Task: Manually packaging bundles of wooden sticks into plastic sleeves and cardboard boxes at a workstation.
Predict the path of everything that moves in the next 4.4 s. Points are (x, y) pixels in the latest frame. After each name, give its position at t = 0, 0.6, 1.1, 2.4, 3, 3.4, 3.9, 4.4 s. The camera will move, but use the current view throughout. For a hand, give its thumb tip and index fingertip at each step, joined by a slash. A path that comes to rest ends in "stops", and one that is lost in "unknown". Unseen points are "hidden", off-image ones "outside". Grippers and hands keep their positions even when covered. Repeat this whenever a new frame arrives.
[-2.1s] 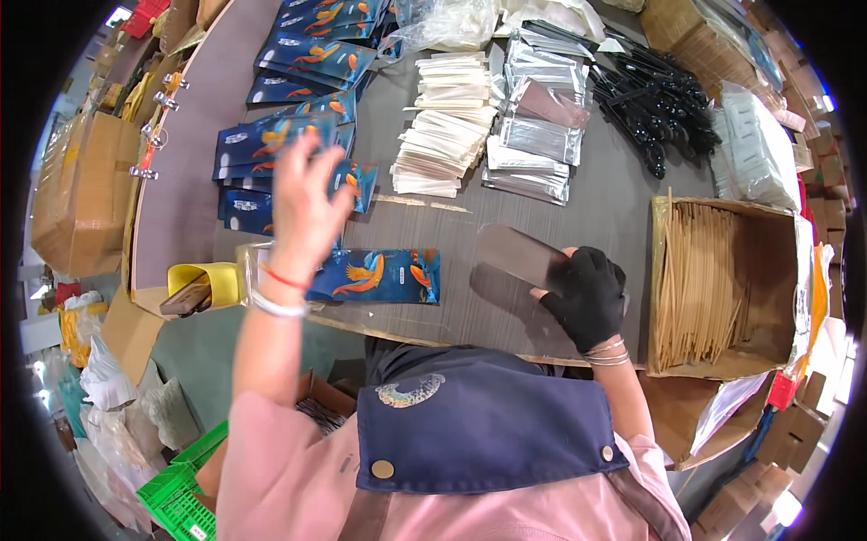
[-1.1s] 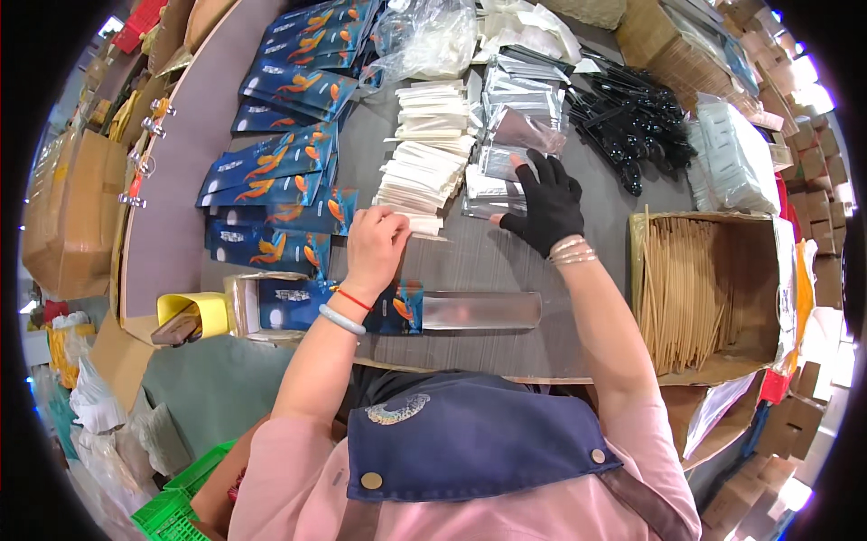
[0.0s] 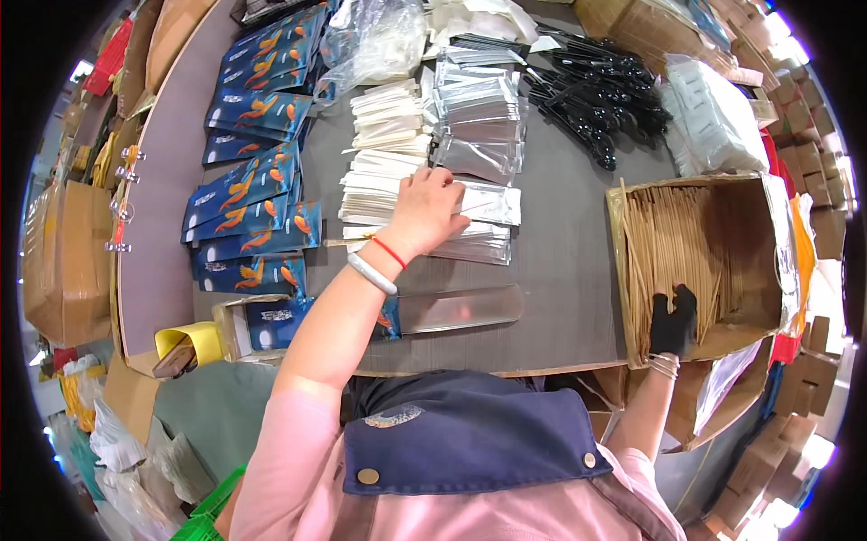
curved metal guide plate: (458, 310) (458, 310) (458, 310) (497, 283) (523, 299) stops
blue sleeve with orange bird: (291, 322) (291, 322) (326, 323) (239, 247) (265, 185) (278, 127) (279, 133) (264, 138)
left hand: (462, 217)/(463, 192) (451, 306)/(446, 288) (403, 334)/(399, 293) (285, 250)/(293, 215) (291, 214)/(252, 164) (292, 151)/(263, 110) (287, 161)/(263, 115) (274, 171)/(248, 123)
right hand: (658, 286)/(670, 280) (657, 304)/(661, 297) (633, 296)/(635, 281) (514, 315)/(534, 277) (593, 246)/(614, 217) (678, 130)/(688, 119) (729, 53)/(729, 62) (711, 41)/(722, 58)

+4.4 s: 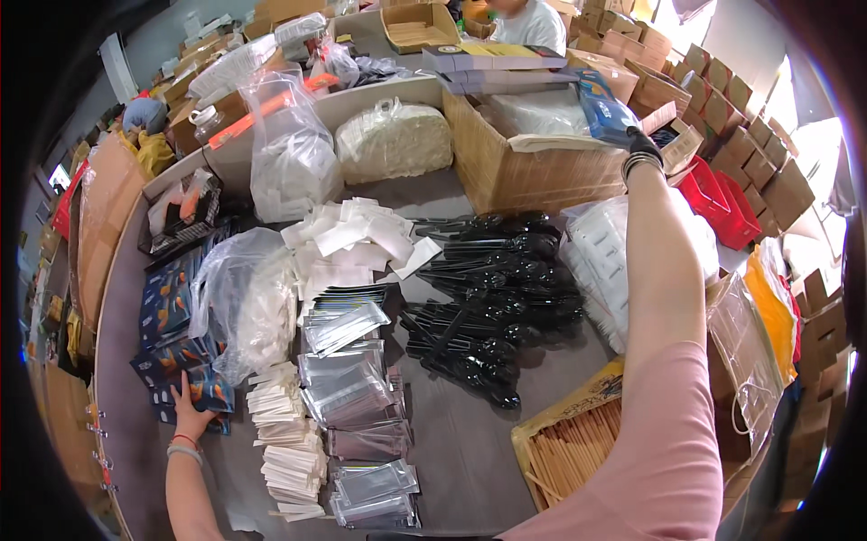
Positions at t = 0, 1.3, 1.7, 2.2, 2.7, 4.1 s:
bundle of blue printed sleeves: (606, 111) hidden outside outside outside outside
blue sleeve with orange bird: (192, 392) (188, 415) stops
left hand: (212, 418)/(176, 372) (291, 457)/(284, 405) outside/(390, 529) outside outside outside/(311, 538)
right hand: (608, 124)/(625, 135) (678, 363)/(679, 318) outside outside (535, 538)/(533, 535) outside/(354, 532)

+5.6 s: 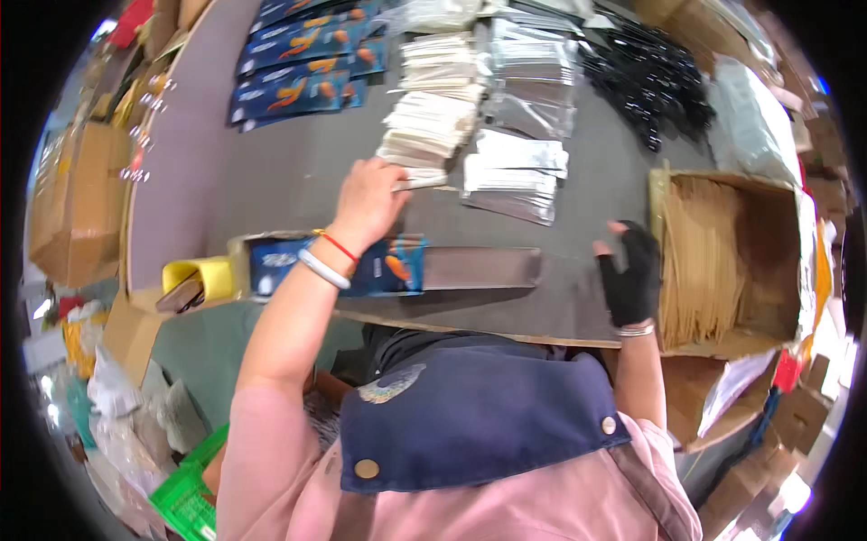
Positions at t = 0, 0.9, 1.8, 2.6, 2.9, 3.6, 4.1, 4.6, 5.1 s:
curved metal guide plate: (477, 268) (477, 268) (477, 268) (524, 244) (518, 268) (488, 259) stops
blue sleeve with orange bird: (339, 264) (339, 264) (352, 267) (301, 184) (270, 158) stops
white wrapped toothpick: hidden hidden hidden hidden hidden hidden (419, 181) (452, 204) (491, 232)
silver foil packet: hidden hidden hidden hidden hidden hidden hidden (514, 155) (501, 234)
left hand: (404, 200)/(403, 183) (495, 163)/(494, 144) (431, 299)/(443, 242) (357, 217)/(368, 191) (420, 271)/(382, 218) (401, 193)/(399, 170) (402, 190)/(397, 186) (497, 166)/(497, 148) (481, 240)/(474, 223)
right hand: (597, 248)/(610, 223) (668, 287)/(673, 289) (498, 278)/(493, 261) (526, 280)/(549, 235) (520, 293)/(537, 249) (528, 264)/(539, 222) (676, 297)/(685, 293) (681, 294)/(690, 290) (701, 306)/(707, 301)

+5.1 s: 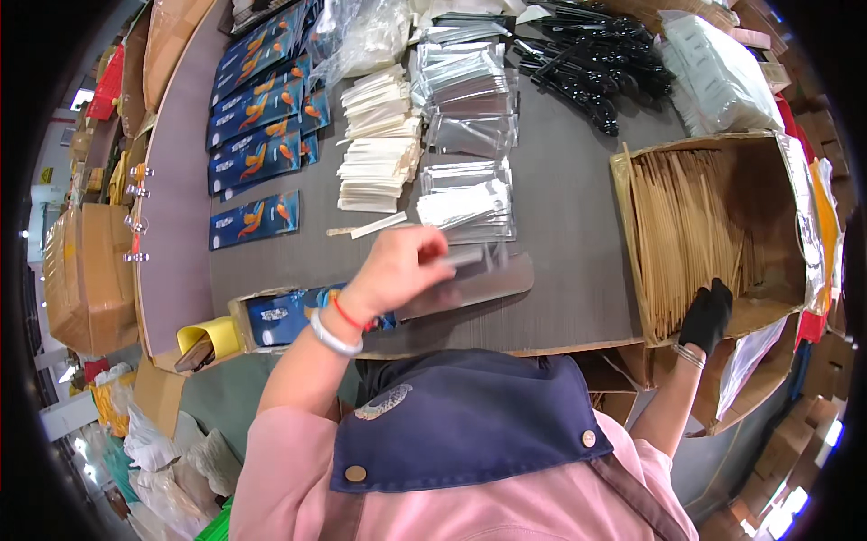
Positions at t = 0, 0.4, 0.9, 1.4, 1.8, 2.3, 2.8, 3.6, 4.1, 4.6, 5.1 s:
curved metal guide plate: (467, 287) (467, 287) (467, 287) (461, 280) (477, 280) (464, 296) (439, 292) (439, 292) (439, 292) (439, 292) (481, 258)
blue sleeve with orange bird: (309, 312) (311, 316) (332, 311) (337, 312) (253, 216) stops
blue sleeve with orange bird: hidden hidden hidden hidden (317, 311) (317, 311) (312, 313) (312, 313) (318, 312) (351, 308) (299, 252)
pair of wooden chopsticks: hidden (470, 289) (440, 282) hidden hidden hidden hidden hidden hidden hidden hidden
pair of wooden chopsticks: hidden hidden hidden hidden hidden hidden hidden hidden (481, 291) (452, 272) hidden
white wrapped toothpick: (458, 260) (438, 287) hidden hidden hidden hidden hidden hidden hidden hidden hidden
white wrapped toothpick: (378, 225) (378, 225) (378, 225) (378, 225) (378, 225) (378, 225) (385, 222) (456, 207) hidden hidden hidden
silver foil packet: (467, 260) (446, 289) (446, 290) hidden hidden hidden hidden hidden hidden hidden hidden
silver foil packet: hidden hidden hidden hidden hidden hidden hidden (467, 187) (455, 287) (454, 284) hidden
left hand: (449, 269)/(440, 253) (404, 320)/(395, 279) (424, 318)/(419, 269) (403, 302)/(422, 283) (388, 295)/(351, 253) (406, 300)/(353, 252) (375, 230)/(367, 219) (451, 225)/(445, 208) (403, 321)/(396, 277) (435, 317)/(434, 262) (340, 269)/(349, 246)
right hand: (704, 287)/(712, 280) (547, 297)/(525, 275) (495, 276)/(480, 267) (478, 297)/(477, 245) (499, 300)/(502, 253) (491, 317)/(490, 266) (592, 248)/(605, 227) (698, 272)/(704, 269) (549, 290)/(538, 275) (477, 277)/(480, 263) (512, 282)/(520, 235)

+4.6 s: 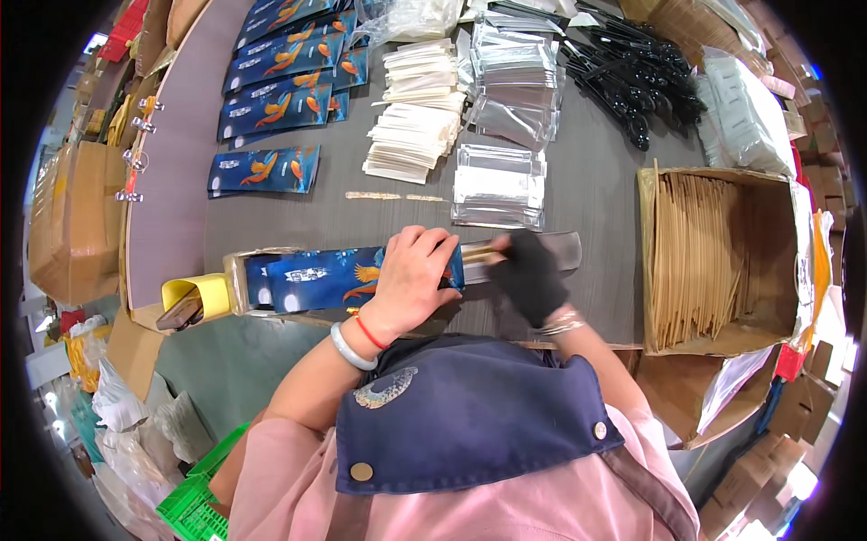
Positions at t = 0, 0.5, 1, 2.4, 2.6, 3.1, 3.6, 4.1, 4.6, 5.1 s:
curved metal guide plate: (501, 257) (524, 239) (505, 271) (477, 265) (477, 265) (477, 265) (477, 265) (509, 256) (528, 259) (495, 271)
blue sleeve with orange bird: (363, 276) (311, 211) (263, 212) stops
blue sleeve with orange bird: hidden (331, 274) (327, 274) (319, 274) (319, 274) (319, 274) (337, 275) (353, 277) (269, 187) (269, 187)
pair of wooden chopsticks: hidden hidden hidden hidden (725, 232) (573, 196) (467, 261) hidden hidden hidden
silver foil packet: hidden hidden hidden (501, 188) (486, 197) (475, 265) (468, 271) hidden hidden hidden
left hand: (447, 296)/(458, 240) (358, 233)/(374, 209) (411, 271)/(374, 220) (480, 200)/(477, 178) (472, 202)/(469, 180) (446, 277)/(449, 251) (417, 302)/(422, 248) (425, 296)/(455, 254) (360, 231)/(348, 196) (422, 270)/(380, 217)
right hand: (496, 261)/(501, 247) (532, 271)/(549, 225) (505, 301)/(515, 253) (686, 293)/(697, 287) (702, 288)/(700, 286) (578, 251)/(574, 242) (514, 271)/(510, 262) (462, 287)/(470, 242) (520, 283)/(537, 238) (459, 300)/(471, 252)

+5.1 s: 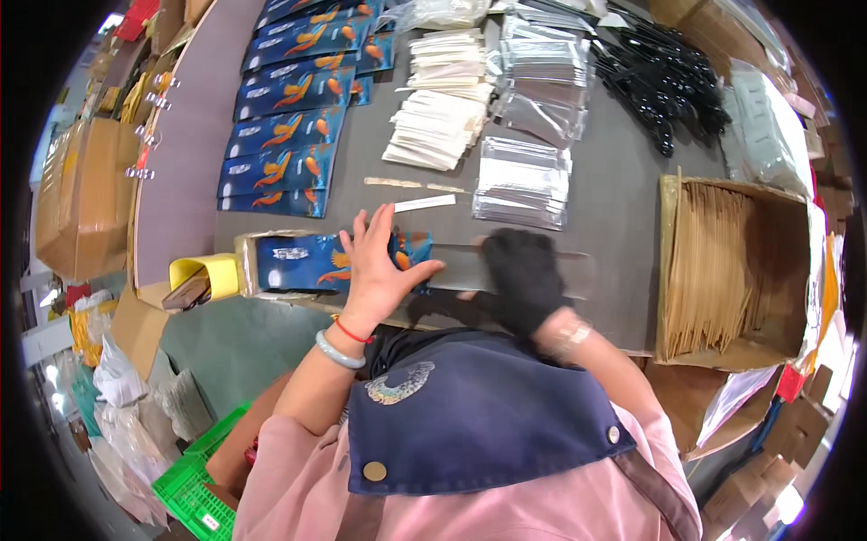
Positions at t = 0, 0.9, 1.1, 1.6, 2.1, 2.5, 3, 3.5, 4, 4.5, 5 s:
curved metal guide plate: (504, 270) (491, 268) (491, 268) (491, 268) (491, 268) (491, 268) (491, 268) (491, 268) (491, 268) (508, 251) (530, 261)
blue sleeve with orange bird: (343, 260) (352, 267) (352, 267) (352, 267) (352, 267) (352, 267) (352, 267) (352, 267) (337, 272) (359, 270) (270, 148)
single wooden chopstick: hidden hidden (741, 298) (583, 439) hidden hidden hidden hidden hidden hidden hidden
white wrapped toothpick: (424, 203) (402, 208) (412, 204) (454, 196) (437, 197) (465, 194) (497, 191) (476, 265) hidden hidden hidden
silver foil packet: hidden hidden hidden hidden hidden (503, 166) (506, 194) (480, 269) (469, 271) hidden hidden
left hand: (429, 267)/(387, 211) (380, 211)/(373, 207) (388, 210)/(382, 212) (427, 201)/(428, 195) (422, 200)/(418, 197) (481, 192)/(477, 182) (486, 211)/(477, 193) (444, 275)/(449, 260) (427, 301)/(428, 248) (444, 288)/(465, 244) (386, 241)/(364, 199)
right hand: (467, 299)/(480, 250) (705, 299)/(709, 301) (710, 311)/(714, 313) (564, 465)/(569, 461) (658, 370)/(665, 366) (681, 287)/(695, 282) (676, 288)/(682, 288) (709, 301)/(713, 296) (550, 280)/(540, 263) (468, 279)/(478, 247) (534, 288)/(552, 245)

